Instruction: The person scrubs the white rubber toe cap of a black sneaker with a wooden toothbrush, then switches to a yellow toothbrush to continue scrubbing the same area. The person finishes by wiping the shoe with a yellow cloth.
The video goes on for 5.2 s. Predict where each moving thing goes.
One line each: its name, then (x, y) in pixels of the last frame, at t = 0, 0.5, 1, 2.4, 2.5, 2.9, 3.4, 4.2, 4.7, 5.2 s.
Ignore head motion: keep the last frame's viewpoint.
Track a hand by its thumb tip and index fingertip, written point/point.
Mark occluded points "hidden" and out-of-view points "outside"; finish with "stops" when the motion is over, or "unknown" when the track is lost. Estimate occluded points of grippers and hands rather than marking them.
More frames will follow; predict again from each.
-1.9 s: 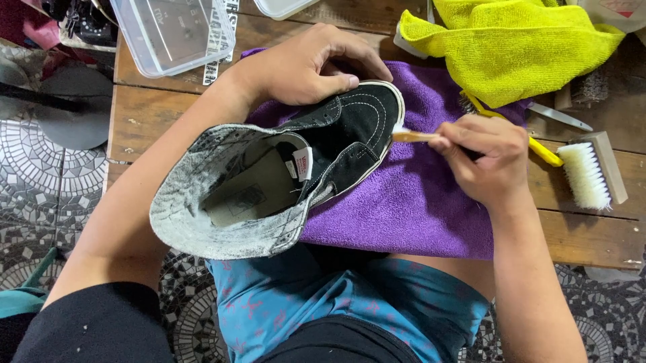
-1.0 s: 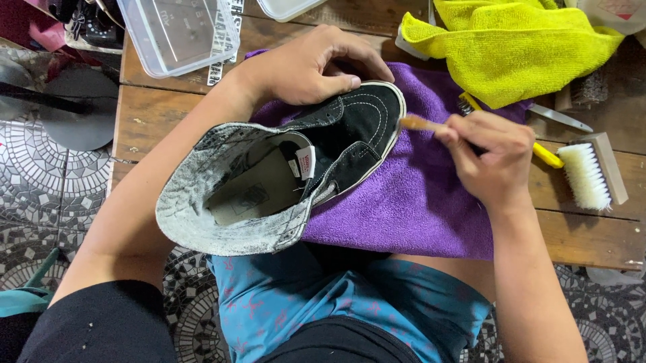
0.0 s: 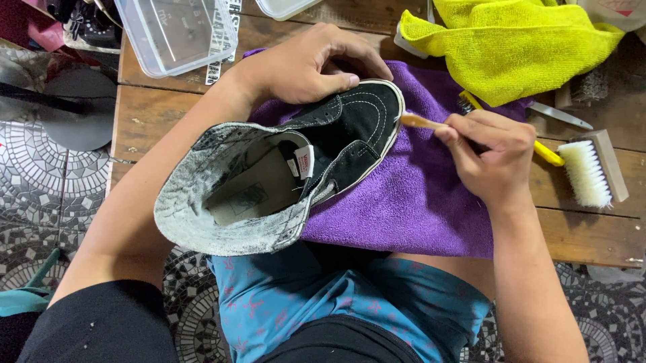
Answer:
wooden toothbrush: (449, 129) (447, 133) (446, 137) (444, 121) (445, 116) (444, 116) (443, 119) stops

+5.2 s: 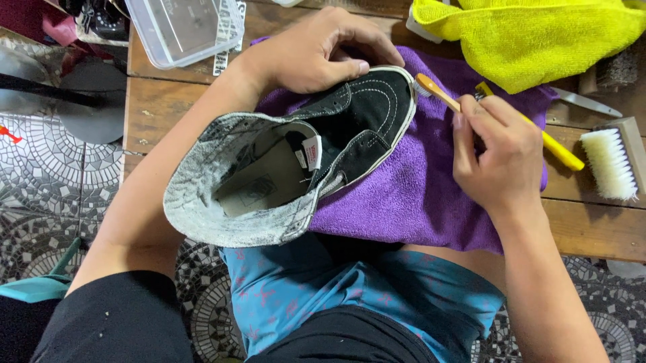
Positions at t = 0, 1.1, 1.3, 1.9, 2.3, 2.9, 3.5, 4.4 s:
wooden toothbrush: (457, 108) (433, 131) (429, 124) (433, 136) (432, 135) (431, 140) (428, 131) (427, 128)
right hand: (461, 111)/(457, 115) (434, 154)/(437, 125) (430, 145)/(432, 122) (431, 153)/(436, 133) (430, 155)/(434, 134) (430, 160)/(427, 145) (427, 150)/(428, 132) (426, 146)/(422, 137)

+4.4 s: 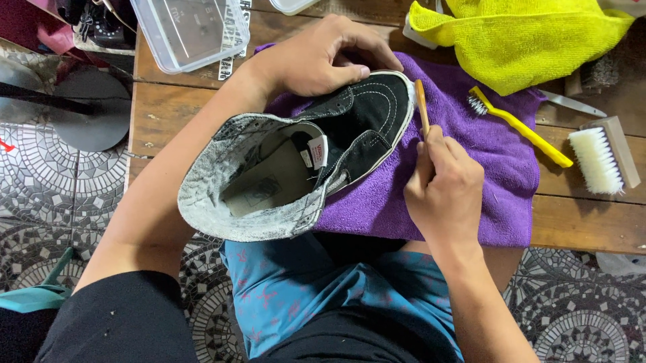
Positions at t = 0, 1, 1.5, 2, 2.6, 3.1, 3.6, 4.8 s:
wooden toothbrush: (426, 130) (429, 142) (428, 129) (427, 129) (427, 146) (427, 128) (427, 125) (417, 164)
right hand: (426, 147)/(422, 139) (429, 160)/(427, 143) (426, 148)/(430, 128) (426, 148)/(431, 127) (425, 165)/(429, 144) (424, 145)/(425, 137) (425, 144)/(426, 146) (412, 183)/(410, 186)

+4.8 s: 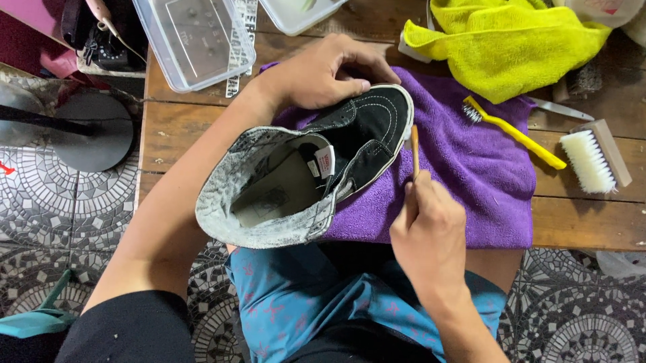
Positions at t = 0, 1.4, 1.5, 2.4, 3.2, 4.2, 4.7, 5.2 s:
wooden toothbrush: (417, 172) (411, 166) (409, 175) (469, 162) (487, 173) stops
yellow toothbrush: (515, 132) (515, 132) (515, 132) (515, 132) (517, 128) outside outside outside
right hand: (413, 190)/(412, 193) (408, 175)/(405, 195) (405, 188)/(400, 192) (471, 182)/(463, 168) (519, 135)/(524, 128) outside outside (515, 2)/outside

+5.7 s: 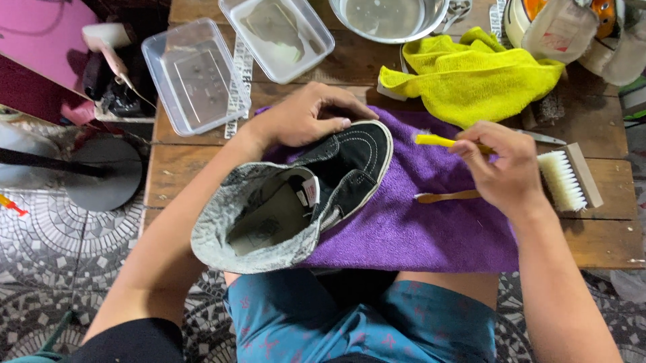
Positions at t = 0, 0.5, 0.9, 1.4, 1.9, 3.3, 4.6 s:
yellow toothbrush: (465, 145) (439, 146) (438, 135) (437, 127) (435, 132) (424, 148) (479, 105)
right hand: (456, 138)/(455, 152) (403, 162)/(446, 159) (395, 166)/(436, 154) (397, 172)/(440, 148) (396, 170)/(440, 152) (389, 191)/(432, 160) (467, 116)/(464, 98)

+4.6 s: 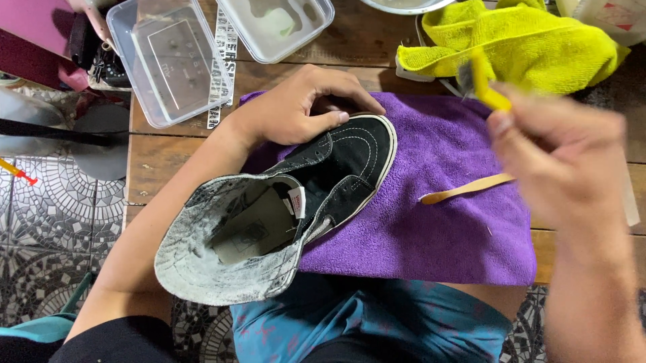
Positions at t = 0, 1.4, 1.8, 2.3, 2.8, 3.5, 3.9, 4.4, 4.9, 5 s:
wooden toothbrush: (480, 185) (489, 160) (497, 169) stops
yellow toothbrush: (507, 109) (517, 170) (432, 177) (425, 170) (424, 178) (425, 172) (422, 181) (421, 178) (423, 167) (424, 173)
right hand: (491, 116)/(489, 92) (494, 170)/(510, 153) (429, 185)/(423, 204) (422, 185)/(415, 159) (423, 196)/(413, 178) (422, 190)/(410, 175) (417, 193)/(405, 186) (417, 192)/(404, 186) (419, 176)/(412, 190) (417, 183)/(407, 195)

